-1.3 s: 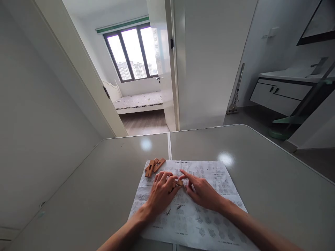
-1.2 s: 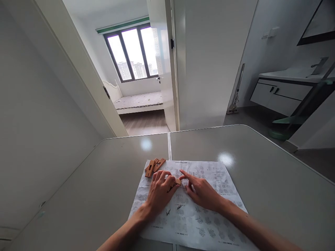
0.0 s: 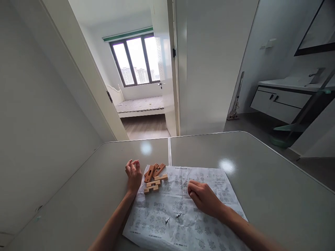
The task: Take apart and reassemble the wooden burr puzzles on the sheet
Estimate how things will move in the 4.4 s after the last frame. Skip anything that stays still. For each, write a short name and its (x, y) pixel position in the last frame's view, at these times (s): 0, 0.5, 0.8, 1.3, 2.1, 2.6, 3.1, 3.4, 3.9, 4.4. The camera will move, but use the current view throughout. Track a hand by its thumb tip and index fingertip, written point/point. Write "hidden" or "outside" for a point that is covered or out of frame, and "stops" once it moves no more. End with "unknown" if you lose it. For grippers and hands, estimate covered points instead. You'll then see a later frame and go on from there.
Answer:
left hand: (137, 162)/(140, 162) (139, 164)/(135, 171) (141, 165)/(133, 172) (140, 164)/(132, 172) (140, 166)/(133, 172) (140, 166)/(133, 172) (140, 166)/(134, 171) (141, 166)/(135, 171) (151, 166)/(147, 171) (152, 167)/(148, 170)
right hand: (192, 191)/(193, 199) (199, 195)/(197, 203) (200, 199)/(197, 207) (200, 200)/(198, 207) (198, 200)/(196, 205) stops

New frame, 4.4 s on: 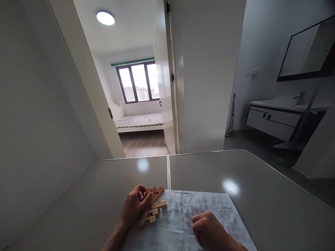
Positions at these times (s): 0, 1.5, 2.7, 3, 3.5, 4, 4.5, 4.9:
left hand: (152, 192)/(146, 195) (156, 198)/(149, 193) (155, 197)/(146, 201) (155, 197)/(148, 200) (156, 199)/(149, 199) (154, 197)/(148, 200) (153, 197)/(146, 203) (151, 196)/(145, 204)

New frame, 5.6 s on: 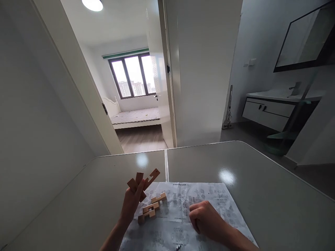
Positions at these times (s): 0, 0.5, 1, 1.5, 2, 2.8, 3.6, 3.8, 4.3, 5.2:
brown slotted wooden slat with side notch: (150, 179) (157, 234) (171, 232) (181, 218) (182, 220) (182, 213) (184, 205) (184, 206) (185, 206) (181, 215)
brown slotted wooden slat: (136, 189) (147, 213) (155, 213) (160, 210) (161, 211) (161, 209) (169, 216) (171, 219) stops
brown slotted wooden slat: (139, 179) (157, 208) (165, 209) (168, 204) (170, 205) (169, 201) (167, 198) (167, 201) (168, 204) (166, 204)
left hand: (146, 181)/(145, 192) (152, 218)/(157, 217) (163, 220)/(166, 218) (172, 210)/(168, 219) (173, 212)/(168, 220) (170, 205)/(168, 220) (171, 207)/(167, 216) (174, 210)/(173, 211) (174, 216)/(174, 213) (172, 218)/(164, 217)
right hand: (203, 226)/(199, 235) (203, 225)/(199, 234) (201, 224)/(199, 233) (187, 210)/(184, 214) (189, 200)/(192, 222) (185, 209)/(196, 221) (188, 198)/(197, 212) (188, 198)/(196, 212) (190, 196)/(197, 211) (186, 207)/(187, 213)

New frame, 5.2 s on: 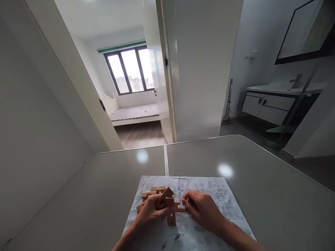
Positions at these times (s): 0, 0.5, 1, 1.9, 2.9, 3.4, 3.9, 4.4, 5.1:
brown slotted wooden slat: (171, 211) (172, 211) (172, 210) (179, 209) (185, 193) stops
brown slotted wooden slat: (165, 197) (165, 197) (165, 197) (167, 196) (177, 201) stops
left hand: (171, 210)/(163, 210) (175, 206)/(170, 211) (172, 207)/(164, 211) (175, 205)/(176, 211) (175, 203)/(173, 213) (176, 204)/(173, 214) (177, 204)/(173, 214) (177, 204)/(175, 214) (177, 206)/(173, 215)
right hand: (184, 200)/(185, 205) (185, 201)/(185, 207) (187, 200)/(186, 204) (181, 233)/(176, 227) (185, 194)/(178, 195) (187, 192)/(175, 186) (187, 195)/(176, 185) (187, 197)/(177, 185) (187, 199)/(176, 185)

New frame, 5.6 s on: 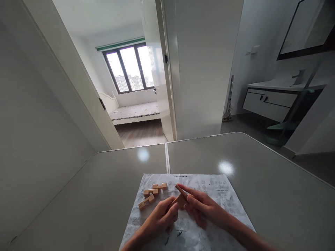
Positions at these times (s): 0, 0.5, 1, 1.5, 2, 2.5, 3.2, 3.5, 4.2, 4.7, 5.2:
brown slotted wooden slat with side notch: (183, 207) (183, 207) (183, 207) (183, 207) (183, 207) (183, 207) (183, 207) (183, 207) (181, 203) (183, 210) (185, 192)
brown slotted wooden slat: (183, 193) (182, 193) (182, 193) (181, 196) (182, 192) (182, 191) (179, 196) (175, 190) (170, 185) stops
brown slotted wooden slat: (180, 201) (179, 201) (179, 201) (178, 202) (180, 199) (179, 199) (183, 196) (174, 191) (169, 186) stops
left hand: (179, 204)/(177, 214) (179, 204)/(178, 213) (178, 205)/(176, 214) (180, 204)/(176, 214) (177, 201)/(176, 212) (179, 200)/(176, 211) (179, 199)/(181, 208) (172, 192)/(175, 201) (167, 188)/(170, 195) (165, 186)/(167, 198) (167, 189)/(169, 196)
right hand: (188, 197)/(176, 185) (187, 202)/(176, 185) (186, 202)/(176, 185) (184, 204)/(176, 187) (186, 196)/(176, 186) (186, 197)/(176, 186) (184, 200)/(177, 202) (184, 202)/(179, 187) (186, 209)/(187, 205) (182, 210)/(183, 214) (189, 190)/(185, 196)

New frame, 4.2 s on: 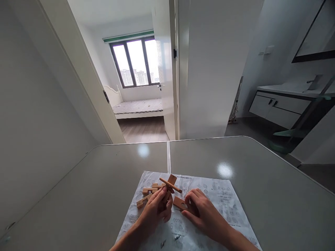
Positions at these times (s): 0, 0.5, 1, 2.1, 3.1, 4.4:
brown slotted wooden slat with side notch: (181, 204) (183, 213) (187, 194) (179, 201) (177, 198) (179, 192)
brown slotted wooden slat: (171, 185) (169, 184) (168, 184) (171, 191) hidden (178, 194)
brown slotted wooden slat: (169, 186) (168, 185) (168, 185) (177, 194) (180, 195) hidden
left hand: (167, 188)/(170, 196) (165, 186)/(167, 198) (168, 189)/(169, 196) (171, 199)/(170, 209) (173, 203)/(176, 213) (169, 192)/(173, 199)
right hand: (186, 211)/(186, 208) (182, 213)/(183, 217) (191, 193)/(187, 199) (185, 205)/(181, 201) (184, 209)/(181, 211) (182, 198)/(177, 208)

